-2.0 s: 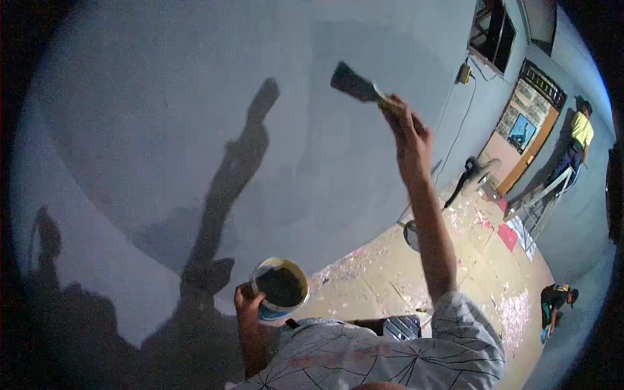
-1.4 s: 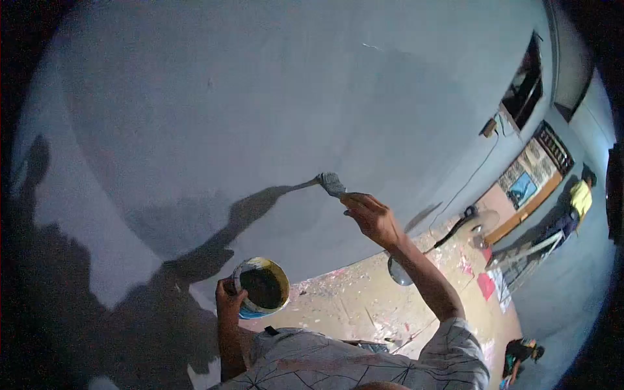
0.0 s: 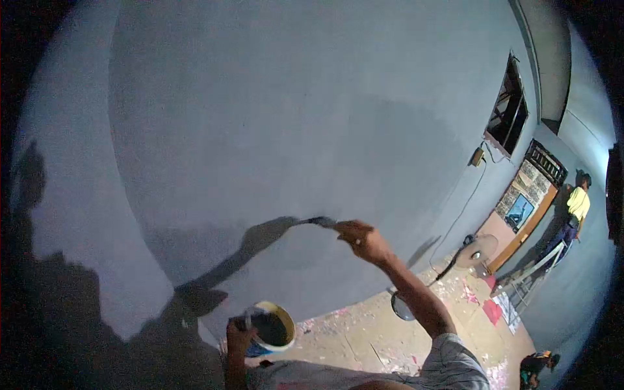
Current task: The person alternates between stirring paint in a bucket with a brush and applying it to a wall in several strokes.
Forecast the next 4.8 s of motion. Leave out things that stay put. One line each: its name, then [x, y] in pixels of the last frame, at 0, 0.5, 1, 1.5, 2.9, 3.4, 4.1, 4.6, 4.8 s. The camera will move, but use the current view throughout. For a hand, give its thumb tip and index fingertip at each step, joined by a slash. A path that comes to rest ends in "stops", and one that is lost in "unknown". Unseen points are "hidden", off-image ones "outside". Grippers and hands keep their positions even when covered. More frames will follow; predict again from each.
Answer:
blue and white paint bucket: [268, 329] [269, 334] [261, 331] [259, 330] [254, 334] [256, 333] [251, 324] [270, 317] [275, 317]
flat paintbrush: [331, 224] [357, 138] [353, 138] [373, 118] [357, 154] [351, 137] [286, 260] [265, 301] [270, 301]
left hand: [251, 325]/[240, 317] [254, 334]/[242, 325] [250, 331]/[238, 321] [247, 331]/[234, 322] [245, 335]/[235, 323] [243, 337]/[231, 329] [237, 331]/[225, 323] [248, 323]/[240, 311] [254, 324]/[245, 310]
right hand: [345, 237]/[339, 227] [364, 171]/[364, 160] [376, 154]/[370, 143] [388, 145]/[385, 132] [371, 181]/[373, 172] [373, 154]/[377, 146] [309, 252]/[308, 251] [267, 303]/[263, 295] [270, 305]/[267, 300]

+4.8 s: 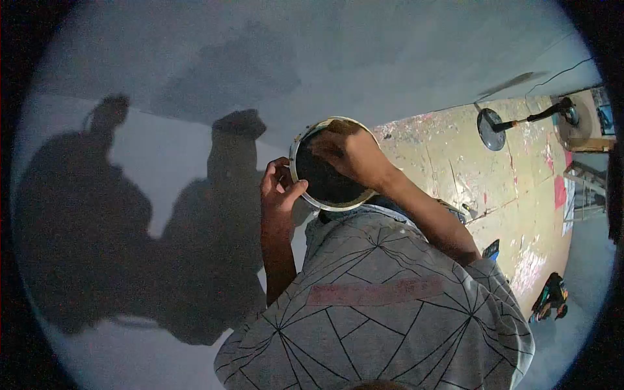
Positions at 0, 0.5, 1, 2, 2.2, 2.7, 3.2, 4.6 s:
blue and white paint bucket: [333, 166] [337, 167] [339, 166] [332, 166] [335, 164] [339, 153] [339, 158] [325, 177]
flat paintbrush: [323, 147] [332, 149] [332, 149] [379, 154] [391, 144] [392, 104] hidden [380, 20]
left hand: [305, 182]/[292, 161] [312, 182]/[294, 159] [311, 182]/[297, 160] [304, 177]/[293, 161] [307, 177]/[294, 162] [313, 171]/[300, 157] [317, 171]/[305, 159] [307, 190]/[294, 180]
right hand: [324, 154]/[319, 145] [328, 151]/[333, 141] [327, 149]/[329, 141] [413, 136]/[406, 138] [422, 137]/[412, 139] [429, 101]/[418, 104] unknown

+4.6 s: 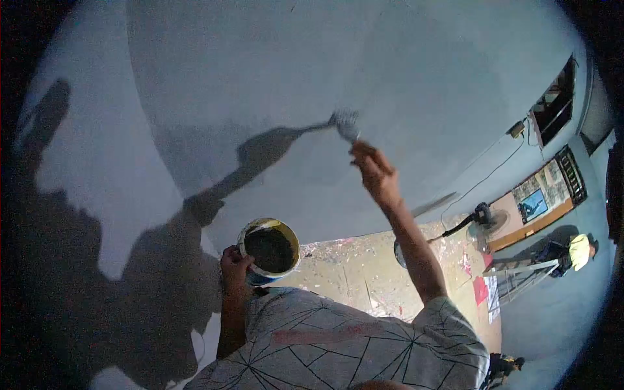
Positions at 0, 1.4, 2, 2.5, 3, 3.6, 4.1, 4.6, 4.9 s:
blue and white paint bucket: [269, 251] [268, 249] [269, 251] [273, 252] [276, 257] [282, 255] [313, 274] [358, 319] [366, 338]
flat paintbrush: [352, 135] [414, 36] [421, 39] [343, 154] [402, 62] [359, 190] [353, 273] [379, 324] [384, 346]
left hand: [252, 257]/[241, 248] [250, 254]/[240, 246] [250, 257]/[240, 249] [254, 260]/[244, 249] [259, 266]/[250, 254] [263, 257]/[256, 248] [298, 269]/[294, 259] [353, 307]/[353, 298] [360, 326]/[361, 323]
right hand: [358, 160]/[356, 151] [432, 54]/[432, 43] [441, 47]/[441, 37] [348, 173]/[346, 165] [408, 98]/[408, 86] [373, 197]/[372, 191] [369, 283]/[360, 283] [387, 336]/[381, 330] [391, 358]/[387, 352]

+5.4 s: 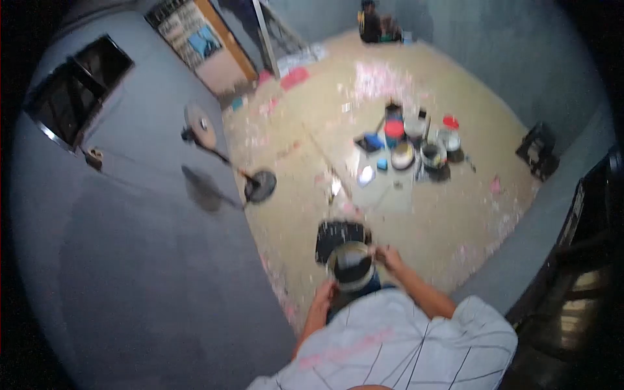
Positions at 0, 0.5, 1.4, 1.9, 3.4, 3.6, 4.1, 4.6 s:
blue and white paint bucket: [352, 267] [350, 266] [338, 249] [338, 247] [326, 286] [325, 287] [310, 295] [264, 317]
flat paintbrush: [361, 255] [359, 252] [346, 239] [349, 243] [318, 289] [317, 290] [315, 287] [272, 283]
left hand: [331, 279]/[332, 283] [333, 271]/[331, 269] [320, 259]/[322, 261] [331, 260]/[330, 260] [311, 300]/[308, 296] [310, 303]/[306, 299] [297, 312]/[292, 311] [261, 338]/[257, 338]
right hand: [376, 245]/[371, 247] [375, 246]/[369, 248] [358, 233]/[355, 236] [358, 240]/[357, 243] [313, 293]/[317, 289] [314, 292]/[318, 288] [319, 266]/[319, 273] [279, 264]/[278, 275]

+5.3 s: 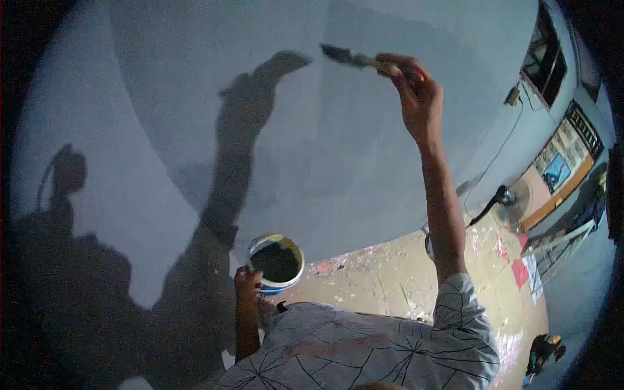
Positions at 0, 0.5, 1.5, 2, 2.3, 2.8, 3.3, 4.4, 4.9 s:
blue and white paint bucket: [275, 263] [262, 274] [264, 279] [266, 289] [276, 290] [316, 293] [345, 325] [387, 360] [397, 333]
flat paintbrush: [361, 60] [318, 145] [325, 6] [337, 210] [380, 218] [425, 205] [410, 351] [411, 376] [429, 352]
left hand: [259, 274]/[252, 270] [249, 280]/[243, 280] [252, 290]/[245, 286] [253, 295]/[236, 292] [260, 293]/[252, 289] [295, 297]/[292, 294] [332, 325]/[327, 319] [375, 354]/[377, 340] [375, 330]/[373, 311]
right hand: [391, 70]/[385, 60] [336, 151]/[327, 145] [347, 37]/[337, 25] [340, 218]/[338, 212] [384, 226]/[386, 221] [429, 232]/[440, 220] [426, 360]/[420, 356] [432, 379]/[422, 375] [435, 353]/[436, 357]

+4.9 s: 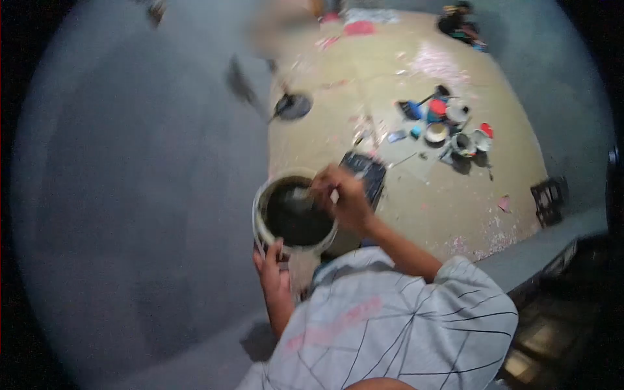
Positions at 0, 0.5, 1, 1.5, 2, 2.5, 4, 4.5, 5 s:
blue and white paint bucket: [297, 213] [256, 231] [269, 231] [271, 231] [271, 232] [274, 233] [259, 237] [249, 249] [243, 264]
flat paintbrush: [310, 194] [242, 218] [253, 227] [256, 224] [254, 222] [255, 226] [290, 211] [266, 219] [255, 233]
left hand: [277, 241]/[266, 232] [246, 258]/[236, 250] [256, 256]/[244, 249] [259, 253]/[247, 247] [258, 254]/[247, 248] [260, 256]/[249, 248] [248, 260]/[240, 251] [249, 265]/[242, 263] [246, 272]/[238, 273]
right hand: [316, 186]/[323, 184] [242, 218]/[245, 212] [249, 227]/[254, 225] [251, 225]/[259, 226] [248, 222]/[254, 222] [251, 227]/[259, 228] [311, 182]/[306, 191] [273, 194]/[273, 198] [253, 221]/[256, 220]

